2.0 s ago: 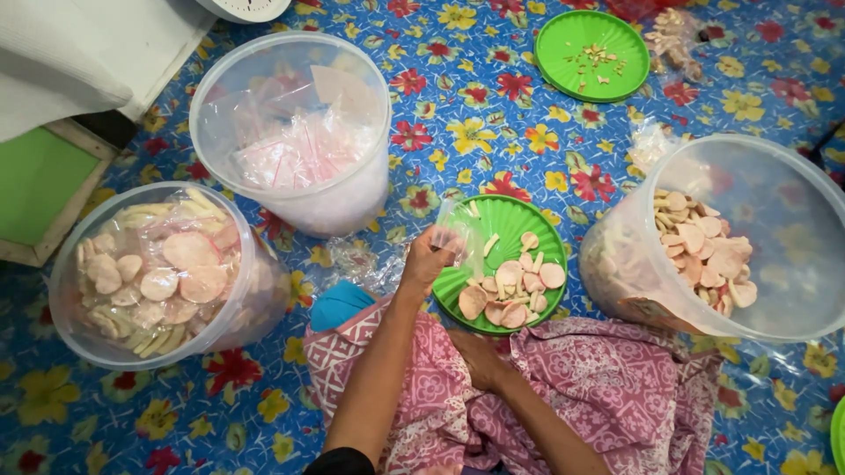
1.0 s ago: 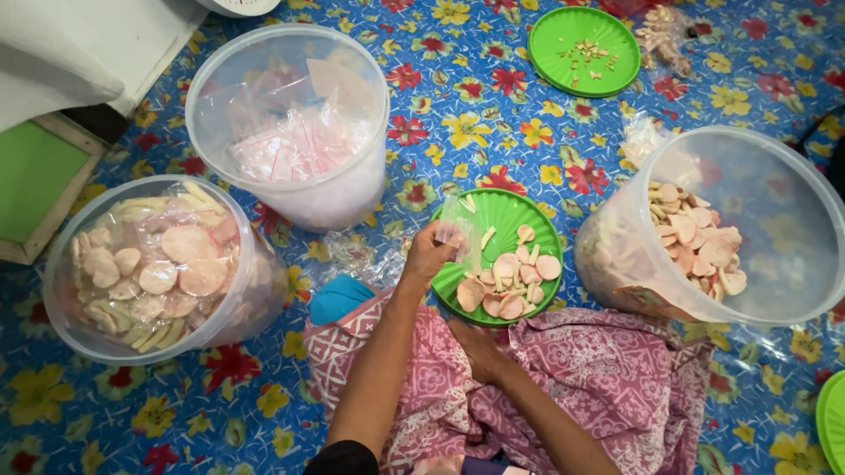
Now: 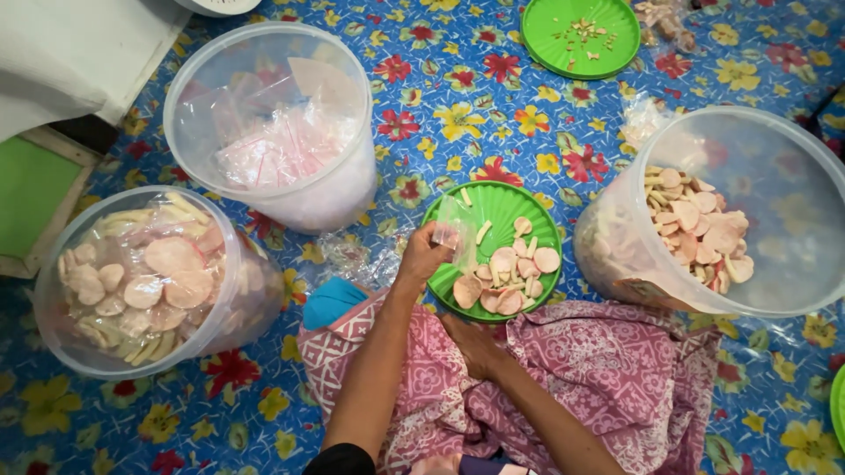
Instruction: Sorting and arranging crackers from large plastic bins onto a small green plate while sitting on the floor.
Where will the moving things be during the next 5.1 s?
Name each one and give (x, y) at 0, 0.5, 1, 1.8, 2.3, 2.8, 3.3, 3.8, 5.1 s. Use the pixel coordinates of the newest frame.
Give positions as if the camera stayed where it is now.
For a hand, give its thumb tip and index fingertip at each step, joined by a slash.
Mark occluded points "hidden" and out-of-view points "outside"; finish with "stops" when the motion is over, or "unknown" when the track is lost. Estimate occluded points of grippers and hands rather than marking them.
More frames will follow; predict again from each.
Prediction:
small clear plastic bag: (457, 231) (455, 238) (477, 252) (499, 274) (498, 285) (501, 284) (505, 293) (511, 291) (498, 298)
left hand: (457, 239)/(452, 234) (455, 248)/(452, 237) (489, 267)/(483, 256) (472, 263)/(470, 239) (486, 281)/(492, 275) (493, 273)/(494, 269) (505, 292)/(501, 288) (509, 293)/(502, 288) (497, 289)/(495, 284)
right hand: (433, 352)/(429, 319) (434, 345)/(434, 309) (500, 263)/(500, 249) (520, 292)/(513, 283) (519, 293)/(512, 286) (511, 294)/(509, 289) (508, 295)/(512, 293) (515, 299)/(511, 294) (503, 302)/(502, 288)

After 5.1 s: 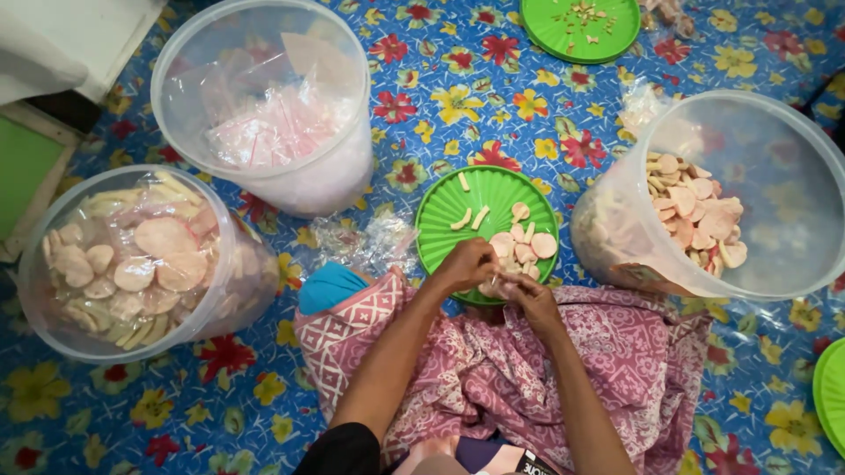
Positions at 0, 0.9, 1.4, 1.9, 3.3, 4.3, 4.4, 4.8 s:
small clear plastic bag: (498, 281) (484, 236) (493, 249) (502, 274) (502, 278) (501, 273) (500, 272) (506, 264)
round pink cracker: hidden hidden (520, 260) (509, 269) (505, 279) (501, 274) (500, 273) (503, 263)
left hand: (497, 272)/(495, 267) (474, 227)/(470, 223) (482, 248)/(480, 243) (495, 266)/(495, 259) (501, 273)/(511, 254) (497, 268)/(511, 252) (497, 267)/(512, 250) (501, 264)/(514, 245)
right hand: (503, 286)/(502, 272) (505, 250)/(505, 239) (533, 266)/(539, 262) (526, 273)/(530, 266) (515, 272)/(520, 264) (519, 272)/(533, 262) (513, 277)/(534, 261) (519, 273)/(538, 257)

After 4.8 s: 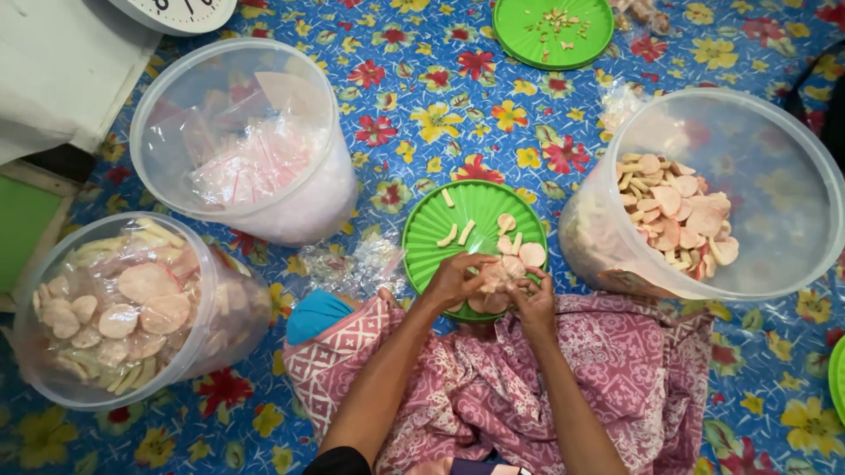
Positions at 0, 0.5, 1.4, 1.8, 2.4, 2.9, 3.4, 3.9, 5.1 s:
small clear plastic bag: (495, 277) (475, 245) (456, 225) (472, 246) (481, 266) (487, 273) (490, 271) (496, 273) (474, 284)
round pink cracker: (492, 276) (464, 245) (446, 230) (460, 244) (472, 265) (482, 270) (485, 270) (488, 273) (471, 295)
pale yellow stick cracker: hidden hidden hidden (500, 268) (501, 275) (497, 272) (501, 272) (501, 274) (479, 279)
left hand: (489, 278)/(499, 258) (461, 252)/(464, 227) (447, 237)/(442, 213) (459, 251)/(463, 228) (472, 270)/(479, 248) (483, 281)/(486, 243) (488, 285)/(493, 243) (490, 289)/(497, 245) (472, 272)/(464, 257)
right hand: (510, 284)/(529, 267) (522, 262)/(531, 251) (481, 255)/(483, 243) (504, 283)/(509, 270) (507, 286)/(510, 272) (509, 279)/(510, 271) (502, 284)/(508, 273) (504, 282)/(508, 281) (488, 292)/(495, 277)

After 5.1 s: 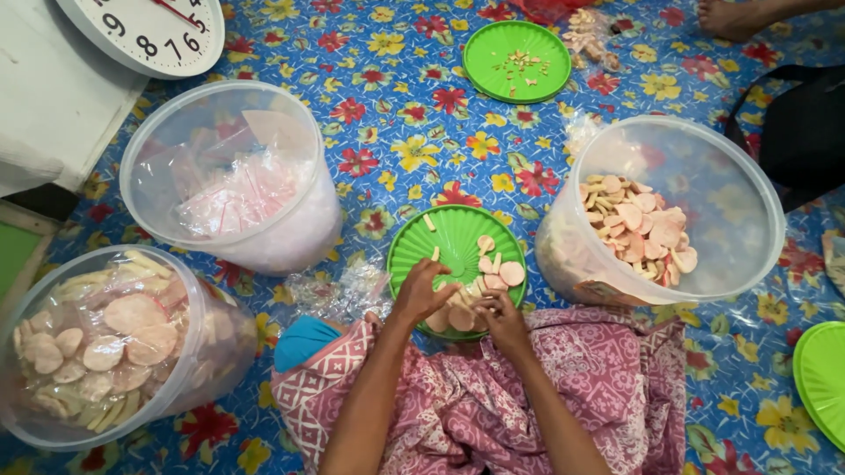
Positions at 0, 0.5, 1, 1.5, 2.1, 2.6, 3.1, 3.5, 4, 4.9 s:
small clear plastic bag: (461, 301) (461, 308) (469, 309) (467, 313) (466, 311) (465, 311) (442, 270) (338, 270) (358, 253) (361, 235)
round pink cracker: (458, 311) (460, 319) (466, 318) (466, 321) (466, 319) (464, 319) (442, 277) (342, 277) (358, 261) (369, 237)
pale yellow stick cracker: (465, 296) hidden hidden hidden (467, 305) (465, 306) (446, 268) (336, 266) (360, 248) (354, 235)
left hand: (458, 289)/(449, 275) (464, 302)/(463, 297) (465, 298)/(463, 296) (465, 301)/(462, 301) (460, 293)/(454, 295) (466, 293)/(461, 293) (436, 262)/(433, 261) (319, 268)/(317, 262) (348, 239)/(349, 236) (389, 294)/(378, 273)

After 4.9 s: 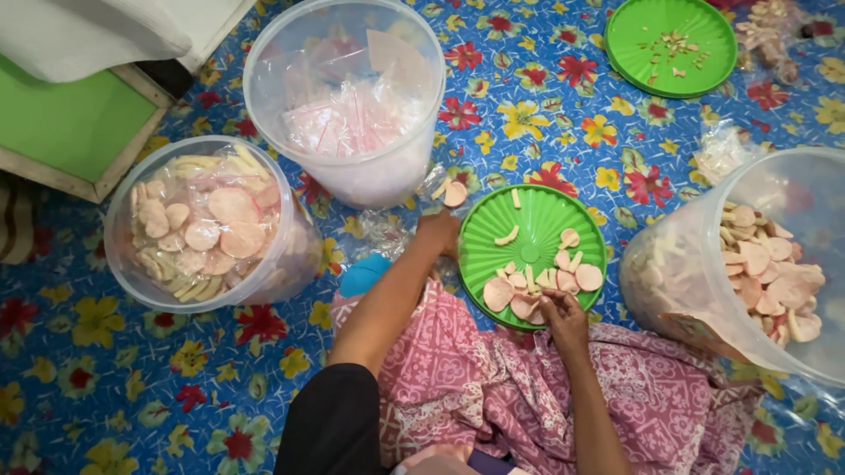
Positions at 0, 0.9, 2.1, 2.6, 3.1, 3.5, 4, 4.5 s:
small clear plastic bag: hidden (522, 277) (543, 288) (536, 301) (544, 290) (531, 297) (542, 303) (541, 302)
left hand: (458, 257)/(452, 232) (526, 275)/(524, 256) (462, 235)/(468, 214) (543, 294)/(527, 285) (460, 239)/(469, 230) (523, 282)/(530, 267) (543, 305)/(540, 295) (544, 303)/(537, 298)
right hand: (544, 297)/(546, 288) (555, 295)/(556, 289) (551, 298)/(556, 284) (533, 304)/(539, 288) (555, 297)/(556, 290) (542, 299)/(544, 293) (537, 301)/(536, 301) (528, 303)/(532, 299)

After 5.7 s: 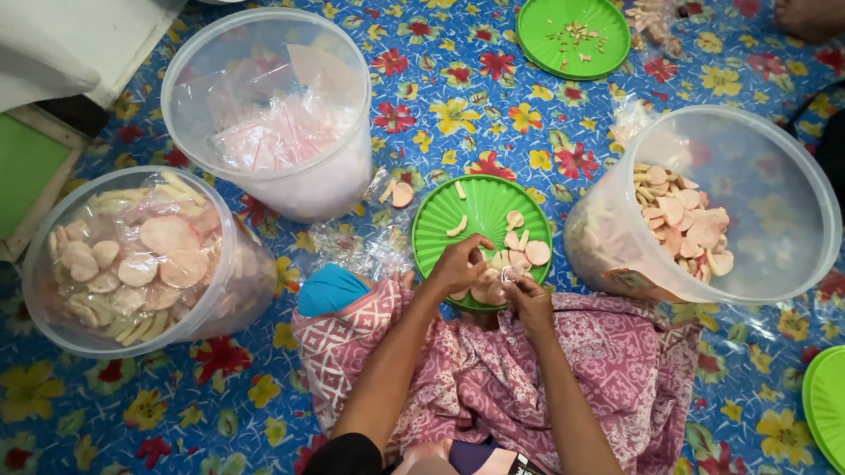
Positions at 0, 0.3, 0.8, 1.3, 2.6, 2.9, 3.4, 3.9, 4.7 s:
small clear plastic bag: (496, 280) (495, 276) (495, 279) (486, 239) (485, 245) (486, 242) (494, 272) (496, 275) (492, 279)
pale yellow stick cracker: hidden hidden hidden hidden hidden (504, 252) (515, 265) (502, 270) (490, 268)
left hand: (485, 267)/(492, 247) (483, 254)/(483, 239) (503, 278)/(503, 259) (480, 238)/(478, 229) (476, 246)/(477, 237) (479, 247)/(480, 238) (488, 263)/(490, 255) (491, 267)/(495, 257) (494, 274)/(497, 259)
right hand: (505, 282)/(507, 274) (506, 282)/(508, 272) (503, 281)/(502, 271) (553, 267)/(558, 260) (515, 266)/(515, 258) (504, 268)/(505, 257) (521, 268)/(529, 259) (508, 274)/(513, 269) (503, 276)/(506, 271)

